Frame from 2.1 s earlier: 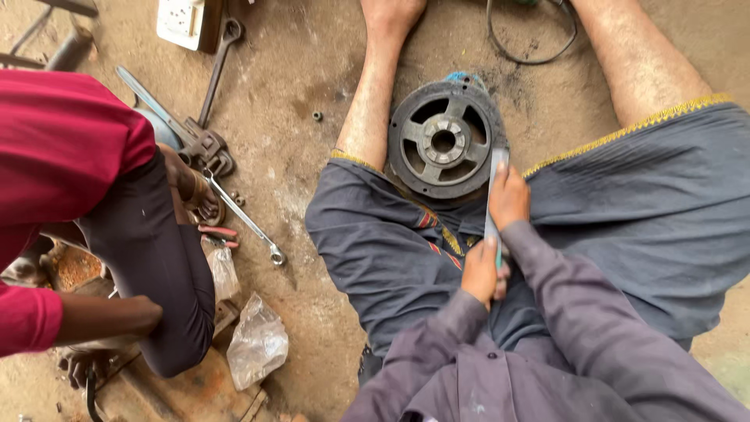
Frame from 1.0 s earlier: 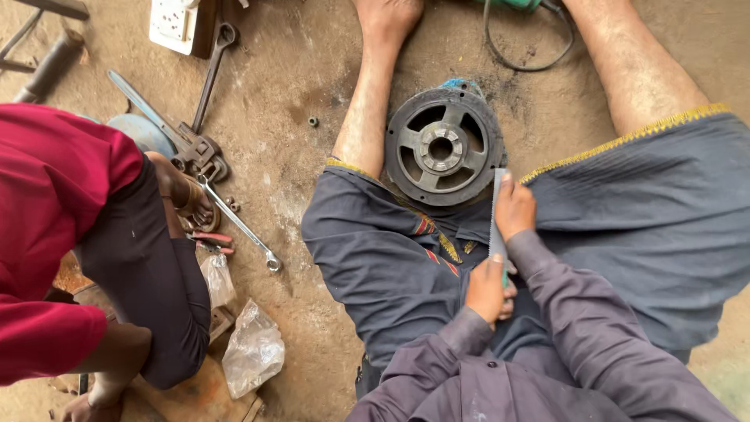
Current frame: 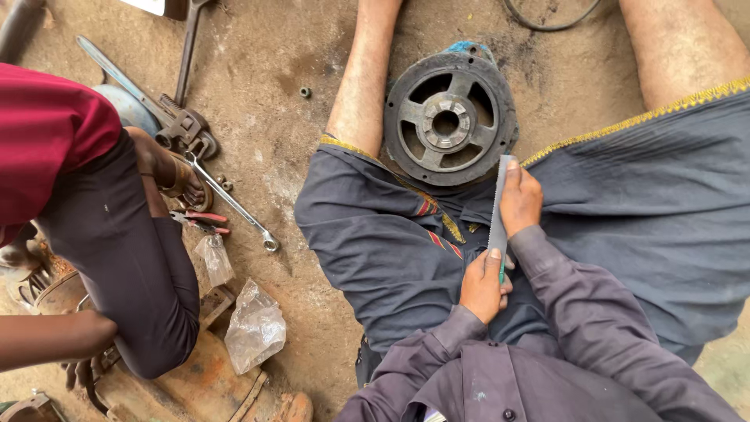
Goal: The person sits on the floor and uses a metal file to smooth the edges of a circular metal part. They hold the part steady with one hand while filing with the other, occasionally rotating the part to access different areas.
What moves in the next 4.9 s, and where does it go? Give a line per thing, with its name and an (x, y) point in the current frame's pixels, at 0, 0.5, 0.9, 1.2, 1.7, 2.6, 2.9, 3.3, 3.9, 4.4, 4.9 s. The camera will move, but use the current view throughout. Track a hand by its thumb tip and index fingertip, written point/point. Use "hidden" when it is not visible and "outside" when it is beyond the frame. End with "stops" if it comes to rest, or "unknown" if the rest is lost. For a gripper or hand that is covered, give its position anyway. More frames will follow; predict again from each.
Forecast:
flat metal file with green handle: (498, 219) (505, 183) (506, 207) (503, 208) (508, 181) (497, 208) (500, 207) (506, 190) (502, 188) (500, 182) (503, 179)
left hand: (494, 249)/(510, 266) (500, 219)/(518, 235) (506, 223)/(525, 240) (503, 224)/(521, 239) (504, 213)/(523, 229) (493, 226)/(508, 244) (497, 223)/(513, 240) (502, 212)/(518, 228) (500, 209)/(515, 222) (495, 209)/(511, 232) (497, 200)/(513, 220)
right hand: (516, 163)/(509, 171) (518, 128)/(517, 138) (515, 133)/(515, 140) (513, 129)/(513, 138) (518, 116)/(517, 128) (507, 149)/(494, 171) (508, 146)/(496, 171) (510, 128)/(503, 153) (508, 126)/(493, 152) (507, 146)/(495, 160) (510, 137)/(500, 153)

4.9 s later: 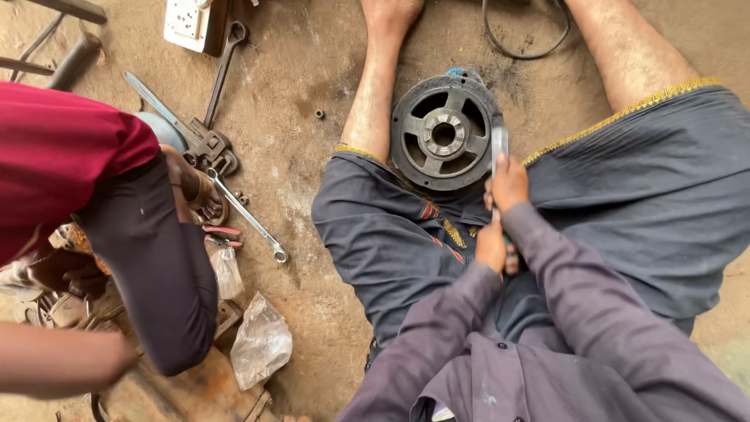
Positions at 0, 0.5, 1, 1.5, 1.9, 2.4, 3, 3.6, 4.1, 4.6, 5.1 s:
flat metal file with green handle: (499, 190) (499, 207) (498, 200) (498, 189) (501, 219) (501, 175) (543, 215) (549, 227) (557, 226) outside outside
left hand: (495, 210)/(511, 229) (497, 217)/(512, 238) (494, 225)/(510, 250) (494, 222)/(510, 243) (498, 229)/(513, 247) (497, 210)/(514, 234) (526, 236)/(509, 221) outside outside (405, 212)/(417, 200) (405, 207)/(419, 193)
right hand: (502, 150)/(495, 166) (502, 158)/(492, 176) (502, 166)/(492, 184) (503, 164)/(495, 184) (504, 165)/(496, 184) (503, 151)/(494, 179) (546, 161)/(532, 178) (535, 176)/(529, 186) (542, 180)/(542, 185) (432, 413)/(422, 396) outside

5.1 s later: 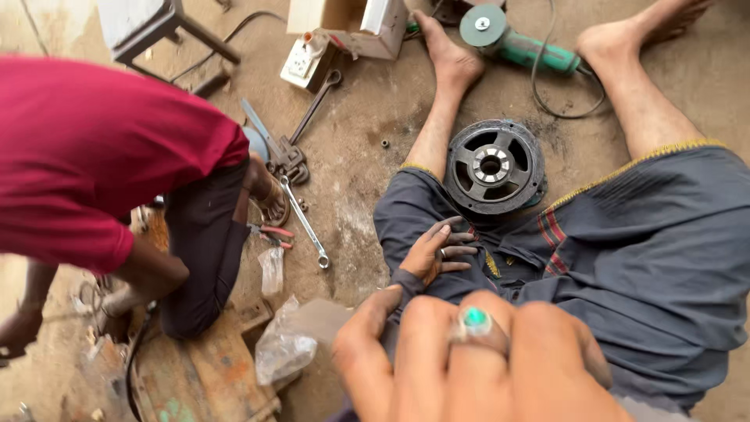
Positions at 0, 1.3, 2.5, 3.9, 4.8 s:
flat metal file with green handle: (469, 361) (541, 256) (553, 218) (535, 245) (539, 235)
left hand: (445, 226)/(458, 220) (532, 259)/(557, 279) (421, 254)/(441, 257) stops
right hand: (455, 297)/(439, 297) (531, 225)/(552, 202) (535, 196)/(544, 173) (524, 215)/(538, 189) (529, 201)/(541, 175)

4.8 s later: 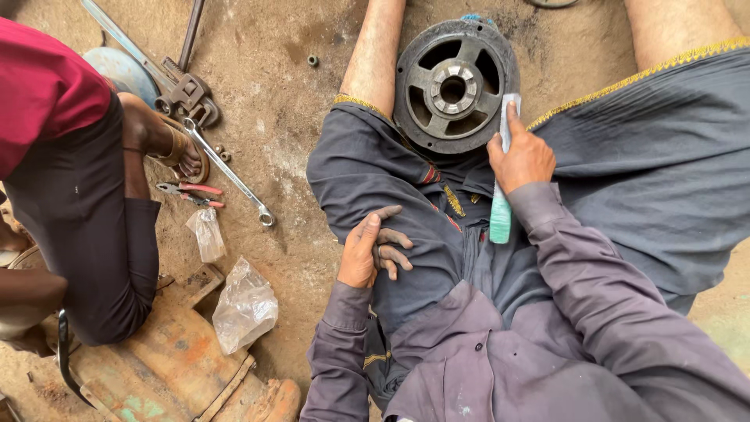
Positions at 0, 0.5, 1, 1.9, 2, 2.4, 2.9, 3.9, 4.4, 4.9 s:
flat metal file with green handle: (505, 169) (523, 145) (548, 133) (539, 131) (540, 133) (542, 131) (536, 121) (517, 190) (530, 147) (546, 137)
right hand: (495, 129)/(511, 95) (502, 121)/(510, 88) (531, 97)/(550, 44) (516, 105)/(518, 60) (518, 103)/(520, 58) (516, 103)/(518, 59) (523, 89)/(525, 45) (500, 167)/(507, 137) (512, 131)/(514, 100) (519, 117)/(515, 89)

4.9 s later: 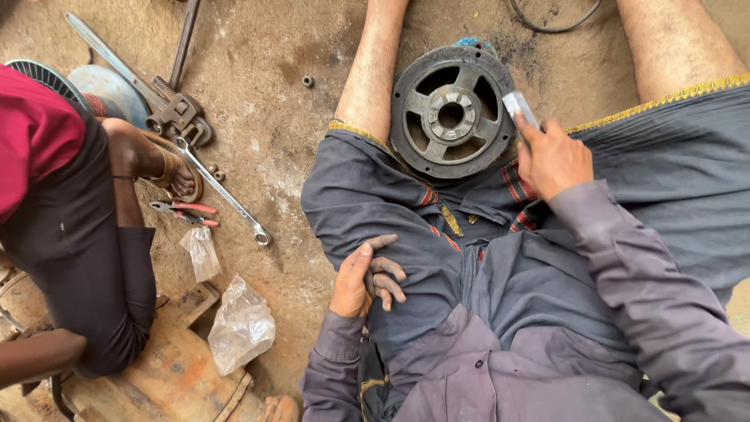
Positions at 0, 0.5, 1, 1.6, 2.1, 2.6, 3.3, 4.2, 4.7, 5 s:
flat metal file with green handle: (545, 158) (534, 154) (532, 199) (532, 199) (593, 225) (643, 285) (650, 173) (552, 128) (554, 180) (546, 191)
left hand: (363, 244)/(393, 238) (363, 244)/(392, 238) (363, 242)/(392, 237) (364, 243)/(393, 239) (449, 240)/(451, 223) (518, 234)/(506, 218) (482, 362)/(485, 335) (479, 197)/(468, 172) (433, 77)/(398, 50) (451, 86)/(417, 46)
right hand: (517, 138)/(513, 110) (513, 146)/(513, 118) (511, 158)/(510, 130) (508, 153)/(508, 126) (574, 174)/(579, 137) (628, 243)/(639, 190) (620, 124)/(623, 97) (528, 128)/(532, 109) (533, 156)/(536, 136) (526, 164)/(531, 137)

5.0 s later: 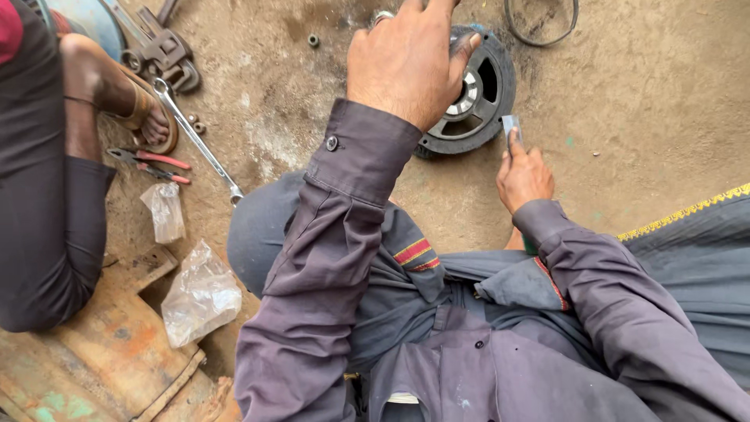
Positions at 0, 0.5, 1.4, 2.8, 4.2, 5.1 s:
flat metal file with green handle: (521, 182) (526, 150) (532, 111) (537, 158) (531, 143) (524, 127)
left hand: (472, 42)/outside (425, 65)/(399, 30) (424, 17)/outside outside outside outside
right hand: (506, 155)/(512, 131) (508, 136)/(512, 106) (509, 98)/(509, 77) (515, 141)/(516, 118) (510, 129)/(509, 104) (501, 121)/(503, 93)

